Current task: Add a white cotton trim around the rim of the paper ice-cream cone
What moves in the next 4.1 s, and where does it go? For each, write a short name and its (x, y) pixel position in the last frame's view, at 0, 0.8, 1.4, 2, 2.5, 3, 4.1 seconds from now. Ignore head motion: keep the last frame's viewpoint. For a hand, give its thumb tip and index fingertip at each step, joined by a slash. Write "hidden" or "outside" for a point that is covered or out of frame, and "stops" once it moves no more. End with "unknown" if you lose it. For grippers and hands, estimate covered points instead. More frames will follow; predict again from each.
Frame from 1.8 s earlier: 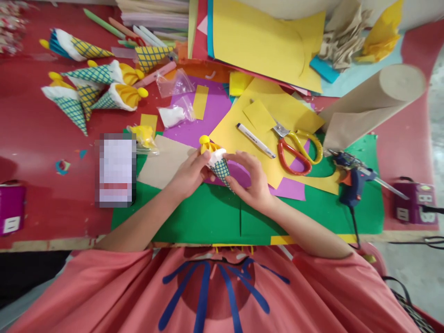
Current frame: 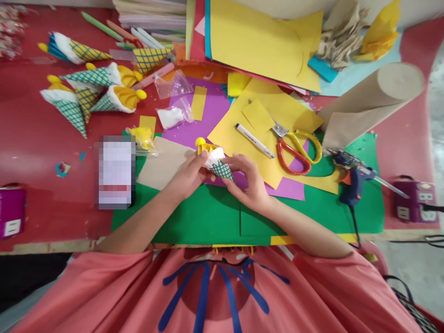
left hand: (208, 147)/(220, 151) (207, 145)/(219, 154) (205, 143)/(222, 153) (200, 143)/(218, 151) (211, 150)/(218, 158) stops

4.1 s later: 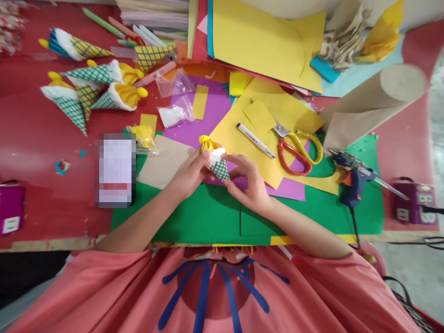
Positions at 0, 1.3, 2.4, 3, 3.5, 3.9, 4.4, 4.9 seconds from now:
green paper ice-cream cone with yellow swirl and white trim: (216, 159) (218, 157) (218, 157) (225, 170) (214, 159) (219, 150) (223, 147) (121, 86)
left hand: (210, 147)/(221, 149) (215, 148)/(220, 146) (224, 177)/(214, 144) (227, 182)/(222, 152) (227, 181)/(213, 145) (216, 159)/(214, 137) (226, 166)/(221, 149) (134, 128)/(107, 90)
right hand: (225, 181)/(231, 155) (227, 181)/(235, 152) (221, 179)/(223, 171) (237, 183)/(232, 165) (224, 179)/(223, 149) (223, 175)/(223, 160) (220, 176)/(221, 174) (218, 178)/(220, 179)

